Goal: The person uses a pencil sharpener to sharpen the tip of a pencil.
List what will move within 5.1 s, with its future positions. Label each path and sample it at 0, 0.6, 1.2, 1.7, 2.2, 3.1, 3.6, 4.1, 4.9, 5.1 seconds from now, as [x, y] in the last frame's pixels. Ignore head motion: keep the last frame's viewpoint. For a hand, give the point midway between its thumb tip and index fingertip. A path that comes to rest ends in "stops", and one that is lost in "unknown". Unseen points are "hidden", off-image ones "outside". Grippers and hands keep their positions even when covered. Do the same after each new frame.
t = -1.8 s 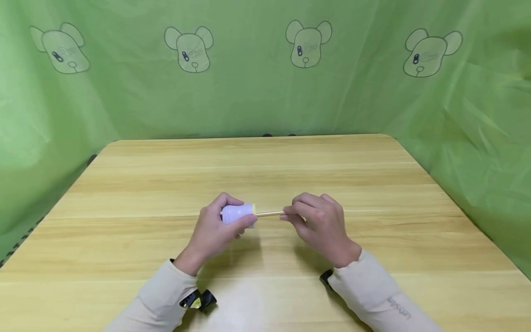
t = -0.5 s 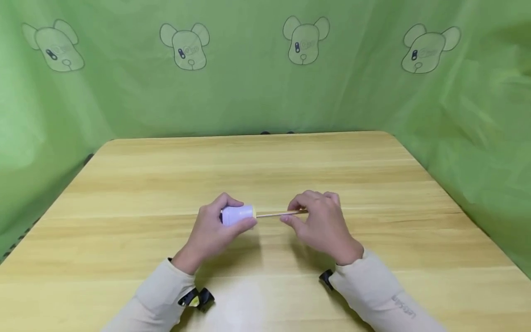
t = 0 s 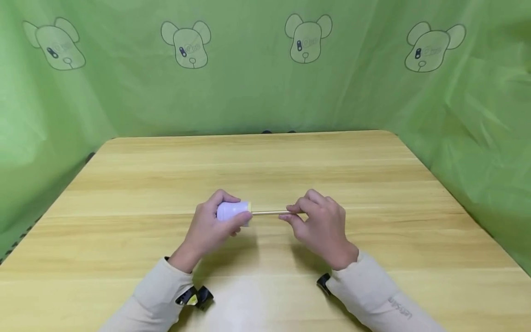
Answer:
lavender pencil sharpener with yellow end: [234, 211] [236, 212] [241, 217] [239, 213] [236, 212] [239, 215] [241, 219] [238, 213] [241, 217] [242, 219]
thin gold pencil: [279, 212] [280, 216] [283, 224] [282, 210] [279, 209] [282, 217] [282, 222] [281, 207] [280, 218] [281, 220]
left hand: [259, 210] [260, 211] [265, 219] [262, 213] [260, 209] [263, 214] [266, 220] [261, 212] [264, 216] [266, 219]
right hand: [298, 213] [300, 223] [304, 231] [296, 212] [294, 206] [297, 221] [294, 225] [296, 208] [294, 222] [297, 226]

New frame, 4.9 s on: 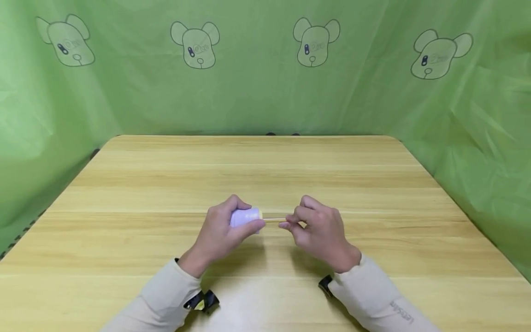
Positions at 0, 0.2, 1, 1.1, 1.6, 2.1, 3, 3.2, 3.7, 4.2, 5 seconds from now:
lavender pencil sharpener with yellow end: [246, 218] [248, 220] [251, 221] [250, 220] [246, 214] [247, 217] [247, 220] [253, 226] [253, 218] [246, 208] [247, 212]
thin gold pencil: [285, 219] [286, 221] [290, 224] [290, 220] [288, 211] [287, 215] [286, 224] [289, 229] [292, 209] [287, 211] [287, 215]
left hand: [270, 217] [271, 220] [276, 224] [274, 222] [269, 213] [270, 215] [272, 223] [277, 230] [273, 218] [266, 204] [268, 211]
right hand: [299, 225] [302, 228] [297, 224] [298, 221] [301, 210] [301, 215] [300, 229] [304, 228] [302, 212] [301, 210] [299, 218]

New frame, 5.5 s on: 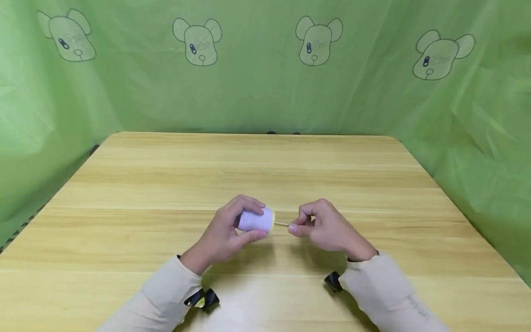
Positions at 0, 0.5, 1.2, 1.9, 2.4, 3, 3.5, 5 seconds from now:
lavender pencil sharpener with yellow end: [256, 219] [252, 212] stops
thin gold pencil: [293, 226] [292, 211] [287, 214] [287, 218] [287, 219] [286, 212] [286, 216] [288, 212]
left hand: [276, 222] [272, 211] [266, 206] [270, 213] stops
right hand: [306, 230] [302, 213] [302, 216] [304, 225] [296, 222] [300, 215] [302, 223] [299, 215]

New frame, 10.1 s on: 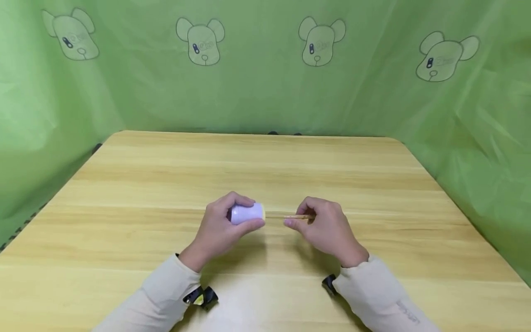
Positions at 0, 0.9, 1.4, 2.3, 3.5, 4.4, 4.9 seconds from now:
thin gold pencil: [291, 217] [287, 219] [291, 228] [290, 220] [287, 219] [291, 225] [293, 226]
right hand: [304, 221] [307, 226] [311, 232] [306, 224] [304, 224] [309, 230] [305, 227]

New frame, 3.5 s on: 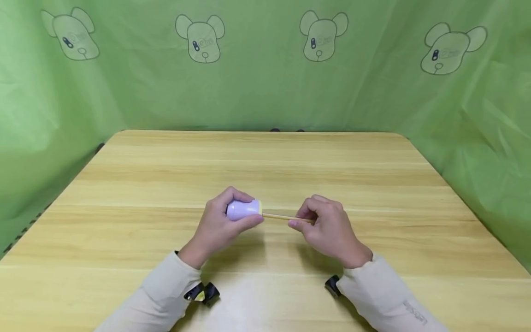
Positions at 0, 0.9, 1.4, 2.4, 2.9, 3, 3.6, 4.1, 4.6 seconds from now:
left hand: [269, 210] [272, 222] [275, 218] [269, 208] [268, 208] [269, 209] [273, 215] [270, 209] [269, 209]

